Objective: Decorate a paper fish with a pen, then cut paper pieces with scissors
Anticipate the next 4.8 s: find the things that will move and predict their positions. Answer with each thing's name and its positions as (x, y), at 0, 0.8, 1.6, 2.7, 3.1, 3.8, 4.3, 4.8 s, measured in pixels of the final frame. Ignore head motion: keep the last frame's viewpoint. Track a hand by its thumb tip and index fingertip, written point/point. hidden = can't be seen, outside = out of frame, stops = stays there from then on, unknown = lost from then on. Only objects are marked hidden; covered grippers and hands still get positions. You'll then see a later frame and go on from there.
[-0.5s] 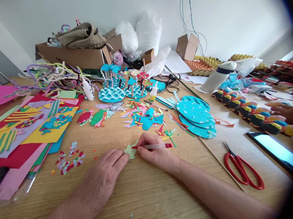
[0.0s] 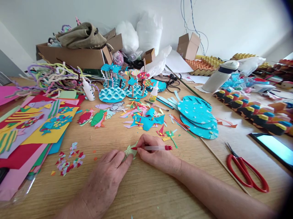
left hand: (120, 164)/(133, 158) (119, 165)/(133, 157) (121, 165)/(133, 157) (116, 166)/(132, 157) (123, 159)/(133, 160) stops
right hand: (139, 150)/(139, 151) (140, 148)/(139, 150) (140, 149)/(140, 150) (143, 145)/(142, 147) (141, 148)/(142, 149) (142, 148)/(141, 149) (143, 147)/(142, 148) (143, 145)/(143, 147)

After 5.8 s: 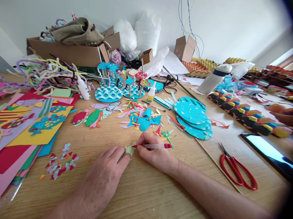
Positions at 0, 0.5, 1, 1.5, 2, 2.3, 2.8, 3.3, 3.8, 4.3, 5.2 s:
red pen with translucent barrel: (152, 146) (152, 146) (158, 138) (153, 153) (149, 158) (148, 159) (148, 160) (148, 160) (148, 162) stops
light green paper fish: (130, 150) (130, 151) (129, 155) (126, 156) (126, 154) stops
left hand: (117, 159)/(129, 158) (117, 161)/(129, 158) (111, 159)/(128, 156) (107, 168)/(123, 163) (107, 168)/(125, 162) (104, 172)/(125, 162) stops
right hand: (141, 147)/(140, 149) (140, 146)/(140, 148) (144, 138)/(145, 139) (134, 152)/(136, 154) (134, 156)/(132, 158) (134, 155)/(132, 157) (134, 155)/(131, 157) (134, 156)/(132, 157) (134, 157)/(132, 159) (135, 157)/(133, 158) (136, 159)/(134, 159)

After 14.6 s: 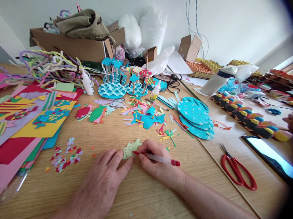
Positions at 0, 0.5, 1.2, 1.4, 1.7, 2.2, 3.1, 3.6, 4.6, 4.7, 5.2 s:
red pen with translucent barrel: (156, 158) (156, 158) (158, 158) (157, 158) (157, 157) (158, 158) (158, 154) stops
right hand: (142, 155)/(140, 156) (143, 155)/(141, 156) (144, 155)/(142, 156) (144, 155)/(141, 156) (144, 155)/(141, 157) (145, 155)/(143, 156) (146, 153)/(143, 154) stops

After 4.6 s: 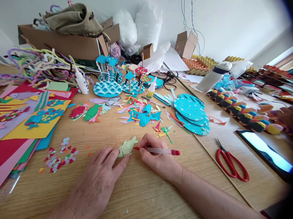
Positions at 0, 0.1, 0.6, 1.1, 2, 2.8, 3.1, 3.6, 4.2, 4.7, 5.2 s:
left hand: (109, 167)/(129, 156) (109, 166)/(128, 156) (110, 163)/(131, 153) (111, 163)/(131, 152) stops

